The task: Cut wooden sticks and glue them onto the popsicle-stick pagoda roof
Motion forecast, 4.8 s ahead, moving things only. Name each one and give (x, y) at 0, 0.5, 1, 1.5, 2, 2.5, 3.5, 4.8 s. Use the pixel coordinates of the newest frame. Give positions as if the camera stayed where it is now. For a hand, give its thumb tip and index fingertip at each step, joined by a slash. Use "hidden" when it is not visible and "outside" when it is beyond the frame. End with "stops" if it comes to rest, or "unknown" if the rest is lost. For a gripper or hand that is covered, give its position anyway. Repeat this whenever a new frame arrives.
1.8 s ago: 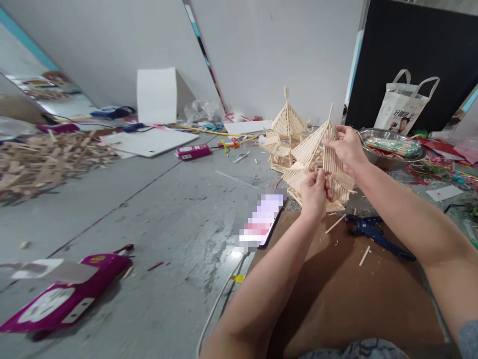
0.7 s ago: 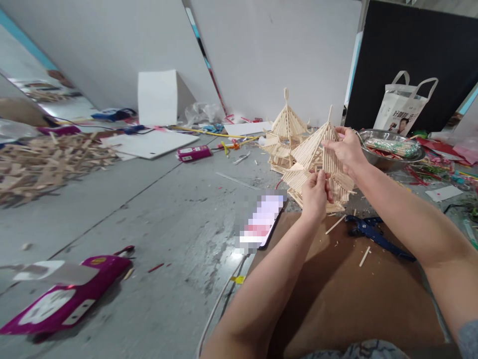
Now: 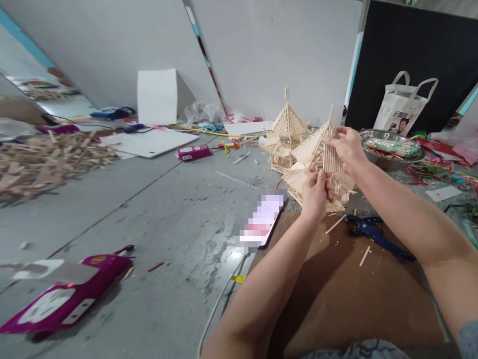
right hand: (238, 145)/(248, 137) (238, 145)/(249, 137) (238, 144)/(246, 135) (239, 144)/(248, 136) (240, 144)/(246, 135) (238, 145)/(247, 135) (239, 145)/(247, 136) (237, 162)/(245, 137)

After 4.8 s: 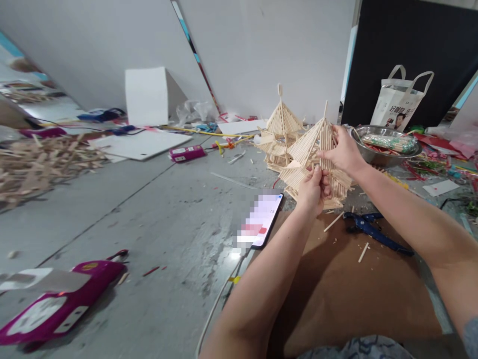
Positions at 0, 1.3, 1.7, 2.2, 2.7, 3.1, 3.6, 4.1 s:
thin wooden stick: (334, 220) hidden (350, 223) (342, 224) (346, 222) (366, 224) (324, 163) (322, 157)
left hand: (237, 167)/(241, 178) (278, 208)/(273, 219) (249, 227)/(248, 230) (241, 228)/(237, 231) (247, 230)/(244, 239) (264, 237)/(258, 243) (231, 175)/(233, 186) (232, 171)/(235, 182)
right hand: (233, 159)/(240, 134) (295, 184)/(295, 192) (283, 229)/(284, 221) (284, 225)/(283, 219) (276, 240)/(272, 237) (273, 219)/(272, 221) (274, 169)/(274, 168) (247, 148)/(252, 136)

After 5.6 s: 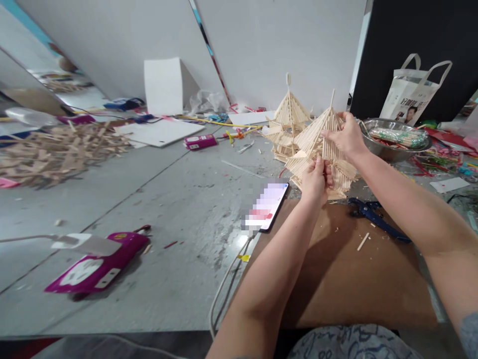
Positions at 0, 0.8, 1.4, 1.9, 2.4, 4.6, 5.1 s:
blue ratchet cutter: (372, 214) (372, 214) (372, 214) (372, 214) (372, 214) (379, 202) (377, 202)
thin wooden stick: (323, 149) (322, 152) (329, 153) (345, 177) (339, 209) (320, 148) (321, 148)
left hand: (236, 161)/(243, 168) (236, 155)/(242, 165) (238, 155)/(243, 161) (250, 174)/(250, 181) (252, 207)/(252, 211) (238, 156)/(236, 166) (237, 158)/(237, 166)
right hand: (237, 134)/(249, 121) (238, 137)/(249, 120) (244, 162)/(245, 160) (266, 186)/(262, 186) (301, 209)/(303, 210) (295, 216)/(297, 211) (294, 216)/(297, 211)

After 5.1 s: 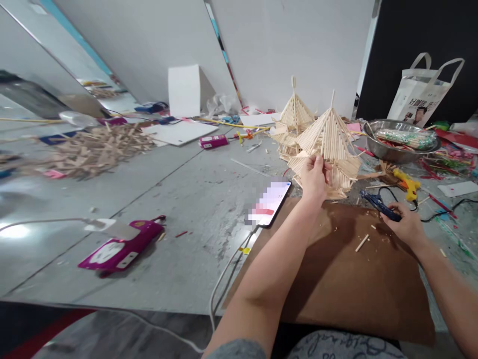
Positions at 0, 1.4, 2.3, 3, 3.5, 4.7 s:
blue ratchet cutter: (382, 206) (380, 206) (418, 198) (403, 228) (404, 229) (364, 228)
thin wooden stick: (322, 149) (322, 148) (344, 158) (368, 209) (368, 226) (351, 216)
left hand: (237, 157)/(236, 166) (239, 161)/(241, 157) (251, 175)/(252, 175) (269, 215)/(270, 224) (271, 223)/(267, 228) (267, 215)/(265, 221)
right hand: (295, 218)/(299, 213) (295, 219)/(298, 214) (307, 209)/(303, 208) (297, 220)/(291, 212) (293, 213)/(297, 211) (290, 228)/(283, 209)

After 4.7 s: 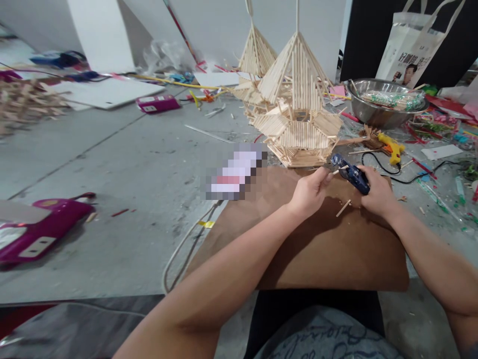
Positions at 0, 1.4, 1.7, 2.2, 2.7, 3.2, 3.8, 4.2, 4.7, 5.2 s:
blue ratchet cutter: (353, 175) (351, 176) (353, 175) (353, 176) (349, 179) (350, 178) (360, 167) (357, 173) (360, 170) (360, 170)
thin wooden stick: (335, 173) (335, 175) (337, 173) (338, 174) (335, 178) (337, 177) (333, 175) (339, 165) (349, 149) (334, 92)
right hand: (271, 195)/(265, 176) (271, 195)/(267, 187) (271, 195)/(266, 180) (272, 196)/(266, 180) (269, 198)/(266, 186) (268, 195)/(267, 185) (271, 183)/(280, 172) (265, 187)/(278, 170) (249, 156)/(248, 155) (225, 76)/(234, 89)

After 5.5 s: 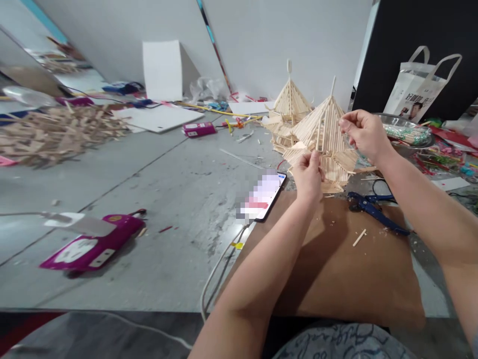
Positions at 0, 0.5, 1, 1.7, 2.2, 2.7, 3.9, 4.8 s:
thin wooden stick: (319, 139) (321, 135) (318, 139) (318, 144) (318, 145) (320, 142) (309, 138) (304, 136)
left hand: (234, 154)/(233, 166) (235, 149)/(235, 159) (235, 149)/(234, 161) (237, 149)/(235, 160) (234, 150)/(235, 160) (237, 142)/(238, 153) (229, 153)/(234, 161) (230, 152)/(236, 161)
right hand: (253, 127)/(255, 129) (254, 125)/(257, 119) (236, 127)/(247, 110) (228, 132)/(236, 111) (230, 133)/(238, 110) (233, 131)/(242, 110) unknown

